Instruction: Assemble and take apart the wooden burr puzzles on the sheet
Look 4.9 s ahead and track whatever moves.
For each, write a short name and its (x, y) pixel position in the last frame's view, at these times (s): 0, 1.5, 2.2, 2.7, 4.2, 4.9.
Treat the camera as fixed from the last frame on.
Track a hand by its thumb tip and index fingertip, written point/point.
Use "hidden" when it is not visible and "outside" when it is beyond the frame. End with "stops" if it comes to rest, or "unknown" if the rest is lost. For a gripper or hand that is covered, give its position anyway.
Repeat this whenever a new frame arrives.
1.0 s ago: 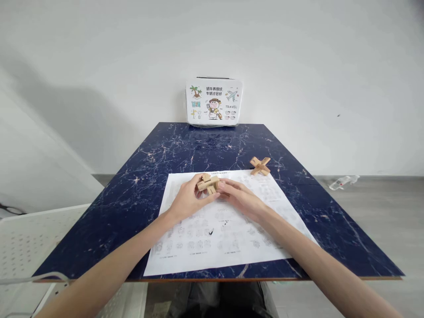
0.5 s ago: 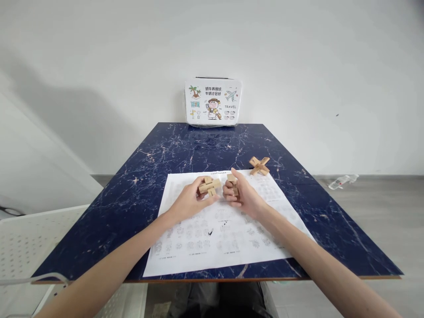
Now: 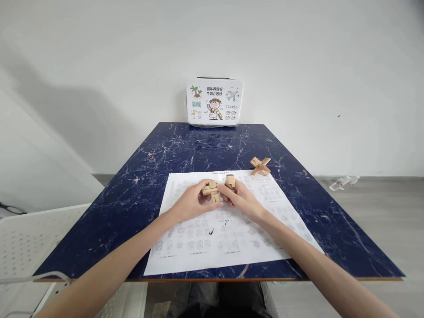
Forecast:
small pale wooden burr puzzle: (212, 191) (211, 185) (215, 192) (211, 190) (248, 168) (248, 168)
left hand: (221, 204)/(218, 191) (218, 200)/(212, 177) (219, 205)/(219, 182) (221, 203)/(218, 181) (215, 200)/(212, 205) (215, 200)/(214, 206)
right hand: (216, 184)/(228, 193) (221, 191)/(218, 180) (216, 202)/(214, 182) (219, 186)/(218, 188) (214, 189)/(220, 197) (216, 189)/(220, 198)

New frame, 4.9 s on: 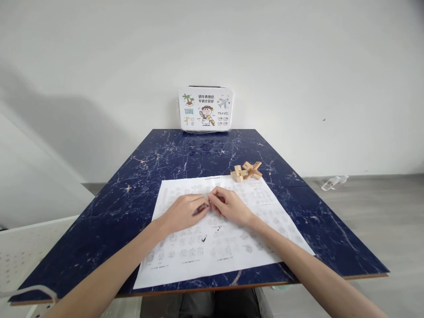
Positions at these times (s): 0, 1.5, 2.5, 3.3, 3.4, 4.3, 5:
brown three-slat wooden cross puzzle: (252, 170) (252, 170) (252, 170) (249, 169) (249, 168) (210, 245) (206, 253)
left hand: (208, 207)/(207, 213) (169, 180)/(168, 181) (163, 231)/(162, 215) (163, 235)/(164, 218) (163, 235)/(164, 218) (201, 292)/(195, 217) (213, 290)/(209, 224)
right hand: (208, 195)/(212, 204) (210, 190)/(219, 208) (227, 172)/(229, 189) (252, 164)/(253, 177) (250, 165)/(254, 177) (219, 251)/(244, 279) (222, 253)/(231, 277)

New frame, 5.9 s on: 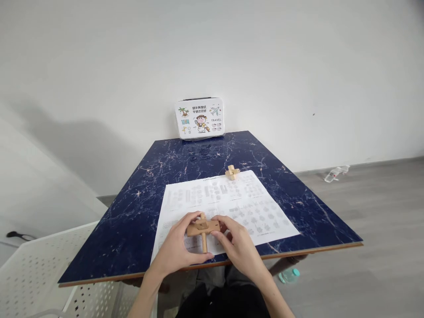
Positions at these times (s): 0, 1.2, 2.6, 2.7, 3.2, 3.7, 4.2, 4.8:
brown three-slat wooden cross puzzle: (203, 229) (201, 226) (223, 232) (226, 229) (237, 212) (243, 215) (237, 208) (240, 205)
left hand: (210, 255)/(202, 214) (205, 244)/(198, 210) (222, 268)/(220, 223) (224, 260)/(222, 218) (229, 216)/(227, 225) (236, 237)/(231, 252) (224, 218)/(224, 227) (236, 221)/(236, 199)
right hand: (214, 231)/(209, 222) (230, 215)/(229, 209) (227, 223)/(222, 223) (229, 220)/(225, 219) (237, 218)/(231, 217) (244, 210)/(241, 210) (241, 211)/(236, 202) (241, 216)/(234, 203)

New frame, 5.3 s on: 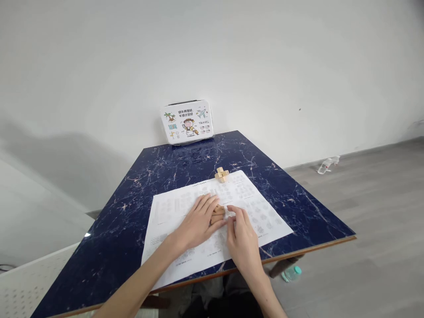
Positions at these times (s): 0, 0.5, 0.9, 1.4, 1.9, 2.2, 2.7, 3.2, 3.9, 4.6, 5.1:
small pale wooden burr puzzle: (221, 175) (221, 175) (221, 175) (221, 175) (221, 175) (221, 175) (218, 176) (195, 192) (189, 191) (190, 193) (186, 192)
brown three-slat wooden cross puzzle: (217, 214) (177, 199) (163, 201) (164, 198) (160, 201) (154, 204) (137, 210) stops
left hand: (225, 223)/(223, 199) (185, 202)/(179, 190) (173, 202)/(162, 189) (178, 197)/(166, 188) (172, 200)/(167, 190) (170, 202)/(168, 191) (173, 202)/(171, 191) (196, 204)/(194, 185) (193, 199)/(193, 181) (195, 202)/(193, 181) (197, 200)/(189, 183)
right hand: (231, 218)/(227, 209) (229, 219)/(225, 213) (227, 220)/(223, 216) (226, 221)/(222, 218) (224, 222)/(221, 219) (221, 205)/(219, 200) (218, 179)/(220, 173) (197, 198)/(192, 184) (194, 195)/(198, 198) (197, 197)/(198, 196) (198, 192)/(198, 186)

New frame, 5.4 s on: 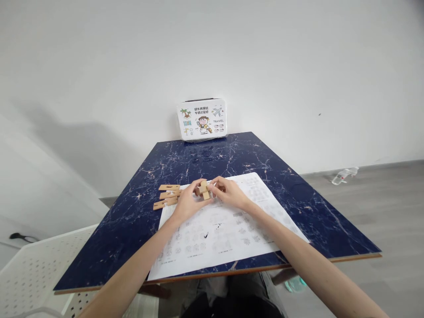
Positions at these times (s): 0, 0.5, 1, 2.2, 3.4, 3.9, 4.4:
left hand: (213, 200)/(206, 182) (213, 198)/(207, 185) (214, 200)/(206, 179) (207, 195)/(200, 177) (208, 192)/(201, 186) (205, 192)/(197, 183) (205, 200)/(198, 180)
right hand: (210, 187)/(211, 188) (210, 186)/(213, 190) (210, 182)/(217, 194) (216, 175)/(221, 188) (213, 187)/(216, 186) (212, 196)/(208, 187) (212, 196)/(206, 193)

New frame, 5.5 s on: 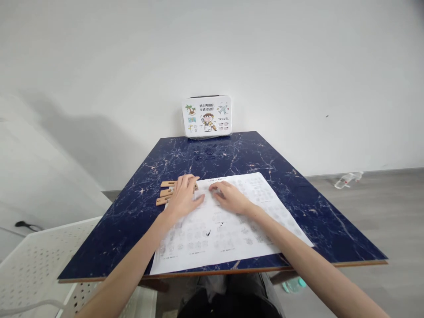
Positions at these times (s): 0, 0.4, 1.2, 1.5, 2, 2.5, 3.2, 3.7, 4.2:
brown three-slat wooden cross puzzle: (166, 193) (166, 193) (166, 193) (166, 193) (166, 193) (166, 193) (175, 190) (160, 200) (151, 196)
white printed instruction sheet: (222, 216) (222, 216) (222, 216) (222, 216) (222, 216) (222, 216) (222, 216) (217, 227) (217, 227)
left hand: (203, 195)/(201, 181) (185, 229)/(185, 224) (180, 226)/(180, 224) (180, 225)/(179, 223) (181, 225)/(179, 223) (179, 224)/(177, 219) (180, 199)/(178, 182) (166, 209)/(164, 193) (159, 199)/(147, 189)
right hand: (217, 194)/(210, 191) (234, 232)/(226, 215) (240, 228)/(233, 225) (241, 228)/(233, 224) (242, 228)/(233, 224) (243, 228)/(234, 225) (243, 229)/(234, 226) (241, 230)/(234, 228) (229, 240)/(223, 221)

